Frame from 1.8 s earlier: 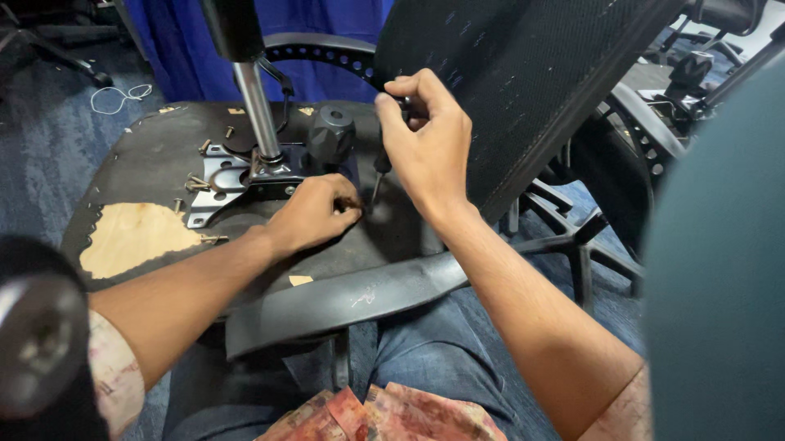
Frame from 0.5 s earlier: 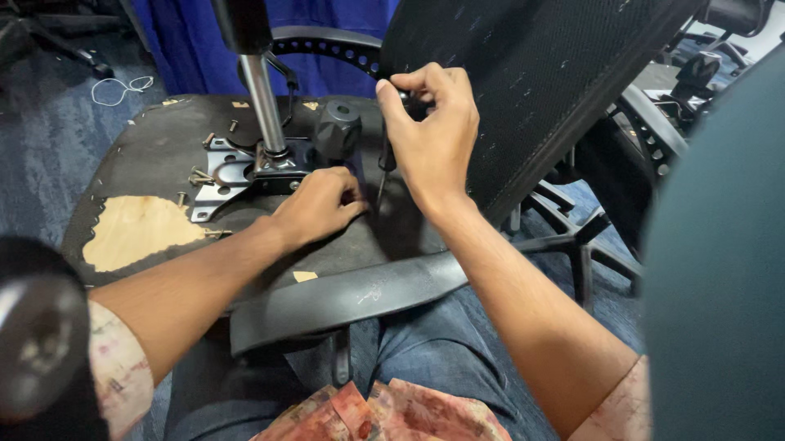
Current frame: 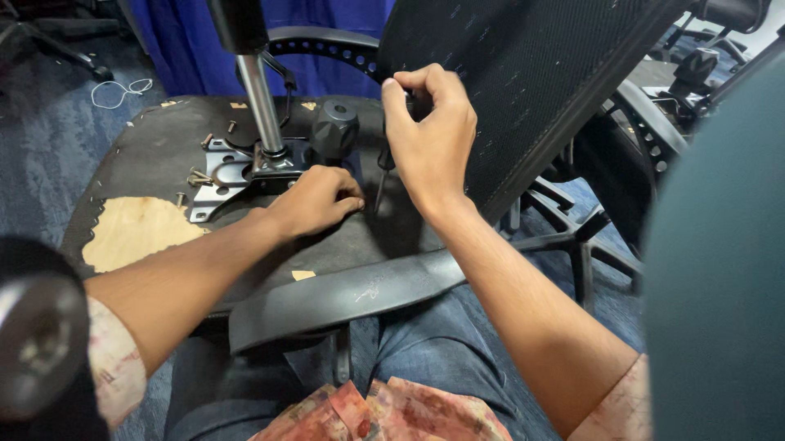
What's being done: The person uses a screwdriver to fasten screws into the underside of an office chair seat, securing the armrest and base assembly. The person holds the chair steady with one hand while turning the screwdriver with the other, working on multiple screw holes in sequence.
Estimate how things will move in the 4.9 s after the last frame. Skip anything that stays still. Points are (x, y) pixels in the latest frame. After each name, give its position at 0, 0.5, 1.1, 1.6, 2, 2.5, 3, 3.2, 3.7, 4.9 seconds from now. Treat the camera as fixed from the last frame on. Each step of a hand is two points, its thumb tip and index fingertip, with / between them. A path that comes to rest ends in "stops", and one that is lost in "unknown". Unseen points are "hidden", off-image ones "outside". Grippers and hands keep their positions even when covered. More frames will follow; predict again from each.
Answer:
black-handled screwdriver: (388, 152) (387, 154) (388, 156) (395, 128) (389, 156) (386, 154) (381, 148) (380, 145) (385, 151) (380, 144)
left hand: (360, 204)/(358, 198) (361, 208)/(361, 200) (362, 188)/(353, 190) (366, 198)/(359, 195) (359, 211)/(364, 202) (370, 196)/(360, 196) (363, 202)/(355, 199) (371, 206)/(351, 197) stops
right hand: (395, 83)/(403, 85) (385, 82)/(399, 85) (392, 86)/(405, 83) (376, 93)/(391, 93) (379, 87)/(395, 92) (375, 92)/(394, 90) (372, 90)/(392, 87) (386, 89)/(391, 75) (376, 88)/(388, 82) (386, 86)/(392, 78)

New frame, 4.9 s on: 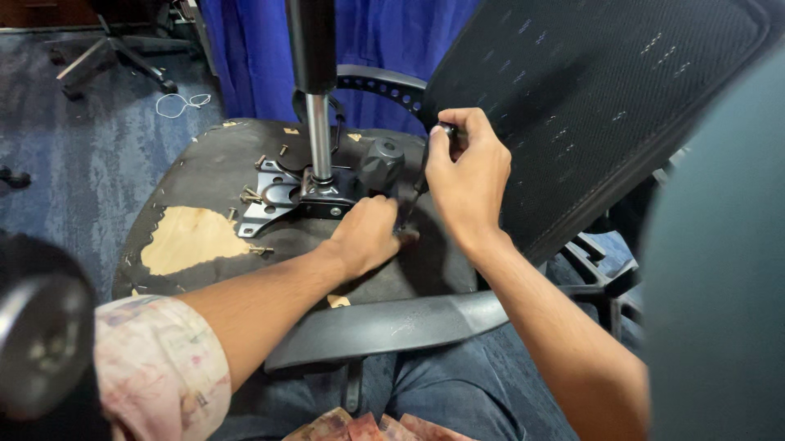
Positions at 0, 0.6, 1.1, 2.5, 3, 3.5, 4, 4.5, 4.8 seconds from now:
left hand: (411, 234)/(390, 225) (407, 236)/(395, 224) (402, 236)/(394, 231) (403, 240)/(406, 234) (399, 234)/(397, 232) (403, 236)/(399, 232) (418, 234)/(405, 228) (360, 248)/(349, 251) (387, 236)/(379, 231)
right hand: (437, 126)/(442, 119) (447, 129)/(451, 124) (444, 131)/(447, 123) (445, 126)/(451, 121) (424, 132)/(435, 128) (431, 128)/(439, 124) (441, 136)/(448, 125) (450, 130)/(465, 117) (454, 132)/(471, 119)

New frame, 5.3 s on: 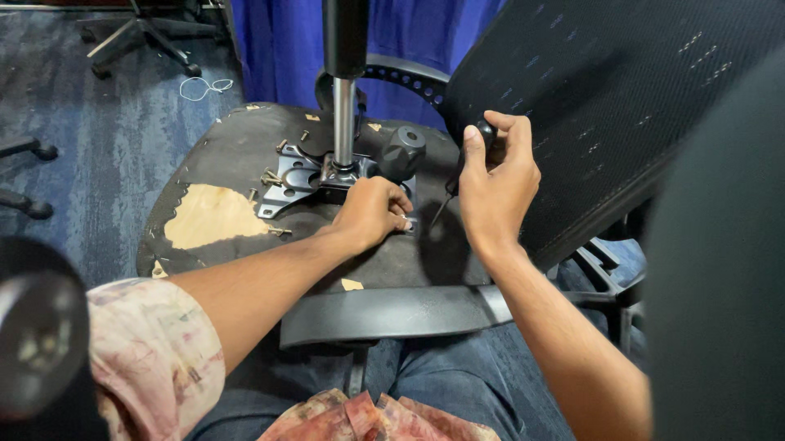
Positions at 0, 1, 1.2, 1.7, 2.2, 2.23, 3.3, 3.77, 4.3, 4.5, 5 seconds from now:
left hand: (406, 225)/(406, 207) (410, 243)/(415, 214) (405, 245)/(413, 221) (399, 232)/(403, 224) (405, 239)/(409, 231) (404, 240)/(409, 231) (412, 237)/(416, 233) (422, 222)/(425, 214) (413, 222)/(417, 219) (416, 230)/(418, 224) (418, 237)/(415, 228)

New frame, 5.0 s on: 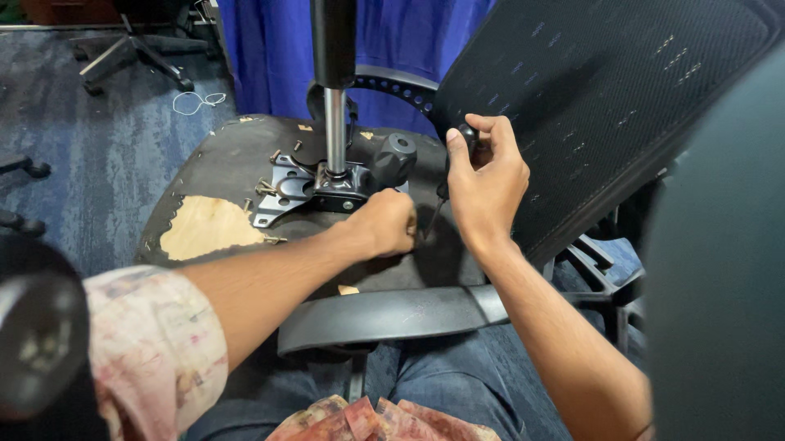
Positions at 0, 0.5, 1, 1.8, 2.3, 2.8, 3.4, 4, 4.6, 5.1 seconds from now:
black-handled screwdriver: (445, 184) (442, 181) (442, 184) (436, 185) (433, 180) (453, 166) (446, 200) (452, 239) (505, 225) (471, 229)
black mesh-back office chair with torn seat underside: (370, 201) (370, 201) (370, 201) (370, 201) (367, 203) (364, 197) (366, 197) (376, 198) (383, 201) (381, 179)
small metal screw: hidden (386, 220) (371, 213) (362, 238) (343, 221) stops
left hand: (409, 242)/(407, 233) (384, 224)/(384, 217) (379, 222)/(384, 210) (377, 242)/(362, 227) (380, 338)/(357, 344) (482, 309)/(440, 307) (220, 136)/(207, 113) (265, 112)/(251, 109) (241, 147)/(224, 141) (221, 171)/(183, 176)
right hand: (454, 133)/(468, 125) (447, 133)/(460, 121) (448, 135)/(462, 122) (438, 136)/(453, 120) (437, 129)/(453, 116) (462, 114)/(480, 102) (466, 147)/(491, 140) (494, 189)/(509, 185) (540, 169)/(535, 166) (506, 172)/(512, 167)

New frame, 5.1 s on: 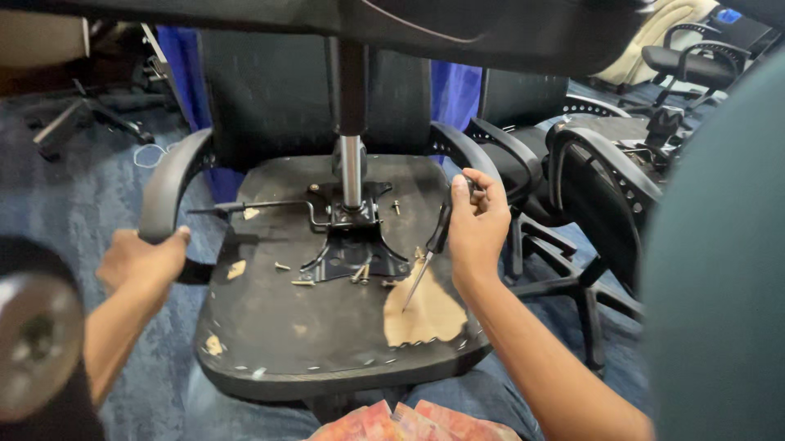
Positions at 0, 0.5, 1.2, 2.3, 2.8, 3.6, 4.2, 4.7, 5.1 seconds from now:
black-handled screwdriver: (439, 236) (462, 246) (468, 230) (417, 239) (407, 268) (409, 287) (422, 285) (418, 284) (421, 289)
black mesh-back office chair with torn seat underside: (346, 208) (357, 228) (404, 260) (442, 287) stops
left hand: (185, 232)/(144, 246) (274, 307)/(236, 338) (342, 341)/(299, 314) (369, 341)/(361, 331) (391, 326)/(393, 318) (394, 339)/(392, 328) (396, 346)/(392, 336) (397, 345)/(382, 334) (392, 341)/(391, 331)
right hand: (457, 180)/(462, 174) (481, 187)/(490, 177) (484, 181)/(500, 165) (421, 186)/(422, 162) (397, 233)/(403, 208) (389, 246)/(405, 244) (425, 240)/(419, 219) (413, 240)/(410, 228) (417, 256)/(419, 228)

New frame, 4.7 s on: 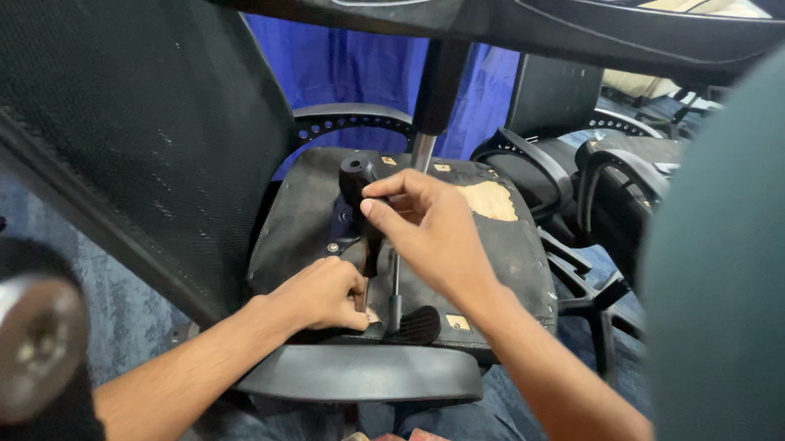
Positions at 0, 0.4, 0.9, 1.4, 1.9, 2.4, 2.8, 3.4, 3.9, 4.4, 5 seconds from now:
black-handled screwdriver: (372, 251) (371, 254) (377, 245) (379, 248) (383, 256) (384, 255) (384, 253) (379, 242) (336, 197) (329, 199) (331, 201)
small metal screw: hidden hidden (369, 315) (363, 316) (370, 314) (363, 310) (357, 307) (349, 302) stops
left hand: (366, 321)/(354, 310) (361, 316)/(363, 308) (366, 308)/(367, 306) (361, 323)/(364, 308) (364, 318)/(353, 314) (363, 317)/(355, 312) (360, 321)/(367, 305) (334, 273)/(347, 264) (323, 263)/(324, 235) (328, 250)/(327, 243) (327, 257)/(331, 244)
right hand: (366, 207)/(367, 196) (366, 220)/(372, 194) (357, 199)/(378, 193) (369, 192)/(384, 187) (361, 216)/(380, 205) (365, 206)/(385, 199) (366, 203)/(386, 197) (371, 212)/(384, 180) (340, 172)/(340, 139) (333, 180)/(324, 146) (325, 170)/(325, 141)

